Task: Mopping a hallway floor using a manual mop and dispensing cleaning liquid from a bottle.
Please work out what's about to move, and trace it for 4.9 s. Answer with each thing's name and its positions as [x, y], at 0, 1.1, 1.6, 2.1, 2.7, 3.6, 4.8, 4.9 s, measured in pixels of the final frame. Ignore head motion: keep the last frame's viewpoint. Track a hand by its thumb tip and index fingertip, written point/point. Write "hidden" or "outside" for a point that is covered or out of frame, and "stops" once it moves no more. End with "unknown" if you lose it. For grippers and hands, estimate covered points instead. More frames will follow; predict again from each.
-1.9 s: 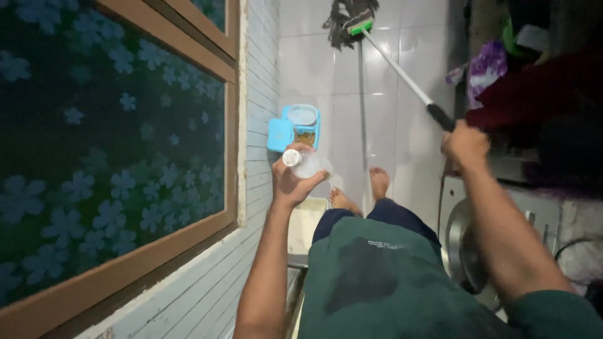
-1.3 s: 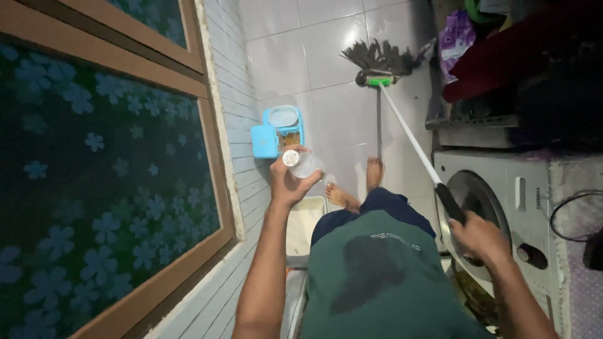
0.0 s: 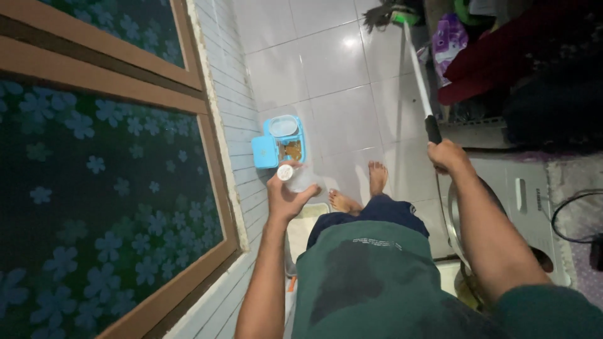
string mop with white handle and green head: [416, 68] [413, 93] [412, 125] [425, 151] [464, 217] [457, 217] [437, 217] [438, 211]
clear plastic bottle with white cap: [296, 178] [285, 185] [291, 186] [322, 183] [353, 237] [388, 319] [332, 272] [329, 269]
left hand: [315, 188]/[300, 167] [303, 197]/[290, 176] [307, 199]/[296, 177] [334, 195]/[326, 177] [372, 252]/[356, 228] outside/[387, 305] [346, 287]/[330, 260] [345, 284]/[328, 256]
right hand: [431, 146]/[435, 160] [430, 176]/[435, 190] [432, 238]/[444, 250] [419, 231]/[426, 239] [505, 326]/[507, 316] [533, 324]/[536, 303] [530, 296]/[531, 268] [533, 287]/[538, 265]

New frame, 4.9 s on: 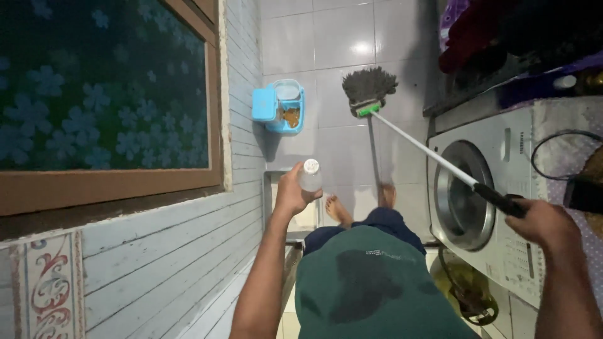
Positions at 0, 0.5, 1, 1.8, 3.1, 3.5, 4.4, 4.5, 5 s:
string mop with white handle and green head: [424, 149] [379, 90] [411, 120] [325, 68] [359, 154] [430, 212] [395, 201] [392, 196] [333, 204]
clear plastic bottle with white cap: [310, 177] [329, 173] [324, 175] [274, 224] [301, 222] [311, 278] [279, 309] [275, 310] [272, 337]
left hand: [323, 193]/[311, 165] [345, 184]/[329, 166] [340, 184]/[326, 169] [295, 225]/[273, 213] [317, 233]/[301, 217] [329, 291]/[313, 271] [295, 319]/[280, 300] [292, 321]/[277, 301] outside/[274, 326]
right hand: [505, 218]/[513, 202] [422, 156]/[427, 156] [508, 169]/[497, 157] [395, 94]/[393, 86] [415, 228]/[419, 211] [552, 285]/[539, 257] [509, 230]/[492, 210] [502, 220]/[484, 199] [412, 223]/[416, 216]

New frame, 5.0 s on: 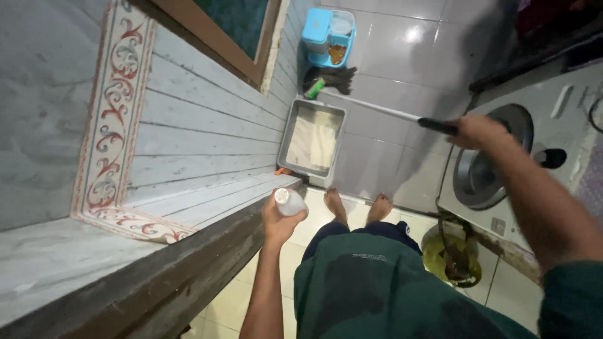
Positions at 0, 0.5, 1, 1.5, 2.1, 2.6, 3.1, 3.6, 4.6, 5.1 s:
string mop with white handle and green head: [377, 107] [436, 149] [445, 112] [457, 194] [490, 141] [486, 220] [473, 187] [428, 253] [454, 287] [450, 273]
clear plastic bottle with white cap: [290, 202] [324, 166] [334, 175] [344, 170] [378, 179] [388, 200] [371, 221] [352, 236] [352, 264] [347, 276]
left hand: [306, 211]/[295, 194] [335, 181]/[326, 160] [348, 191]/[338, 168] [353, 186]/[348, 167] [385, 198]/[382, 172] [403, 214]/[391, 188] [377, 245]/[370, 215] [360, 255]/[347, 235] [362, 280]/[352, 251] [359, 289]/[347, 266]
right hand: [452, 137]/[456, 134] [507, 221]/[512, 226] [479, 186]/[486, 189] [473, 282]/[477, 288] [490, 222]/[495, 224] [511, 314]/[511, 322] [471, 268]/[476, 272] outside outside [488, 336]/[498, 326]

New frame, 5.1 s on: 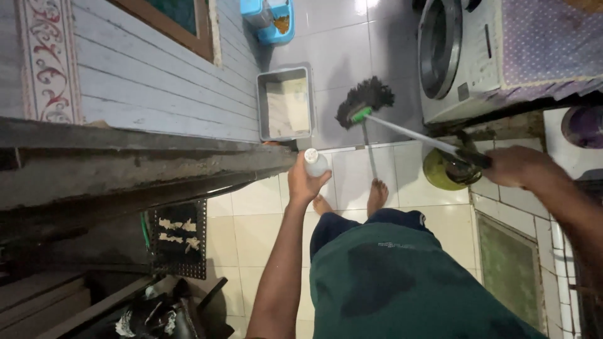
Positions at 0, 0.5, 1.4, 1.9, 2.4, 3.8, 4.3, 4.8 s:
string mop with white handle and green head: [417, 136] [357, 131] [371, 142] [381, 152] [392, 163] [404, 108] [420, 184] [408, 147]
clear plastic bottle with white cap: [316, 165] [284, 178] [267, 193] [276, 200] [292, 197] [298, 239] [322, 192] [330, 200]
left hand: [330, 173]/[313, 156] [296, 186]/[281, 168] [284, 202]/[266, 183] [291, 208]/[275, 191] [306, 207]/[292, 190] [314, 240]/[298, 226] [337, 197]/[325, 180] [346, 208]/[329, 188]
right hand: [468, 173]/[482, 168] [411, 189]/[410, 181] [443, 204]/[447, 190] unknown

